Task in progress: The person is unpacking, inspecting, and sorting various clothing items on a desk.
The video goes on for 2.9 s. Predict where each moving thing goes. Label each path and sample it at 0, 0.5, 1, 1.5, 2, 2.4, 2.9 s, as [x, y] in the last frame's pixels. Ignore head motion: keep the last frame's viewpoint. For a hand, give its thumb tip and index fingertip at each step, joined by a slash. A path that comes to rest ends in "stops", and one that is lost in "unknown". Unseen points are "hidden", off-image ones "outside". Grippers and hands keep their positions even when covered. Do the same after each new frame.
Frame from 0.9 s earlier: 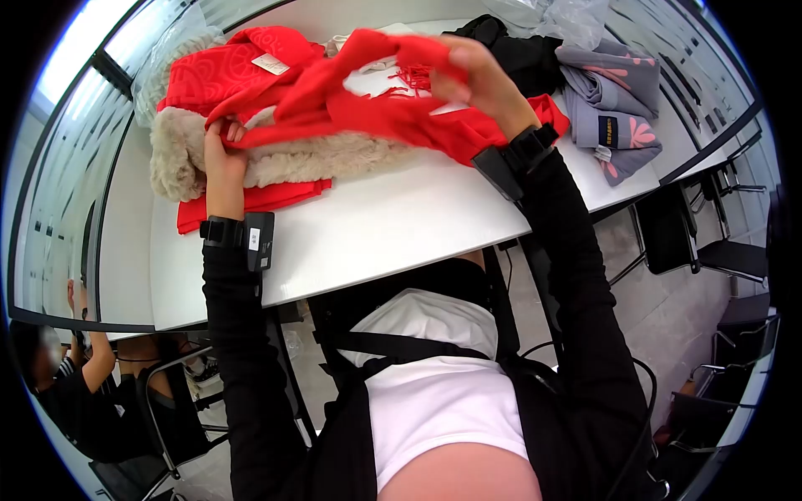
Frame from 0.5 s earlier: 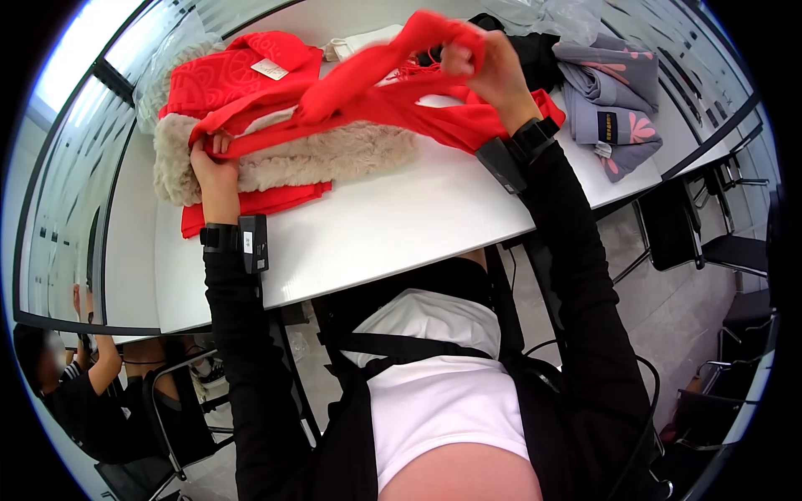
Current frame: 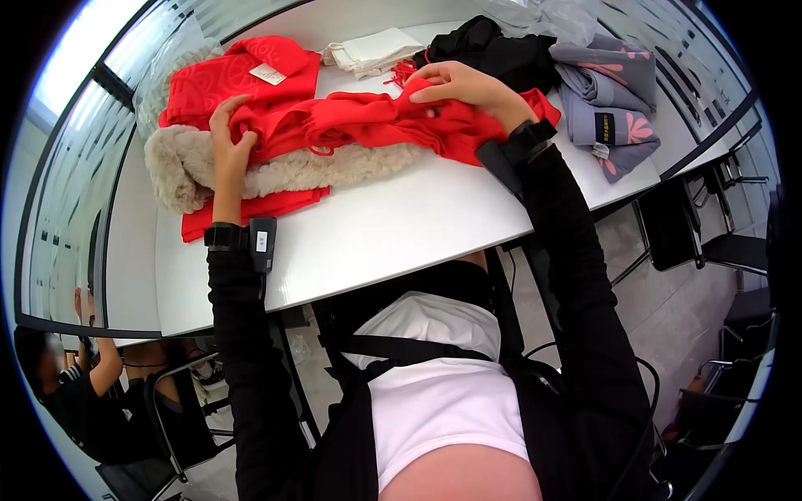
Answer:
red fringed scarf: [370, 120] [363, 113] [354, 127] [355, 124] [356, 128] [344, 135] [357, 137]
left hand: [250, 132]/[247, 98] [356, 123]/[333, 99] [343, 132]/[338, 114] [326, 121]/[328, 118] [340, 124]/[344, 126] [301, 108]/[312, 114] [265, 112]/[277, 103]
right hand: [415, 98]/[407, 93] [375, 122]/[349, 95] [372, 135]/[366, 111] [381, 120]/[370, 106] [366, 140]/[365, 113] [377, 154]/[371, 141] [394, 173]/[405, 167]

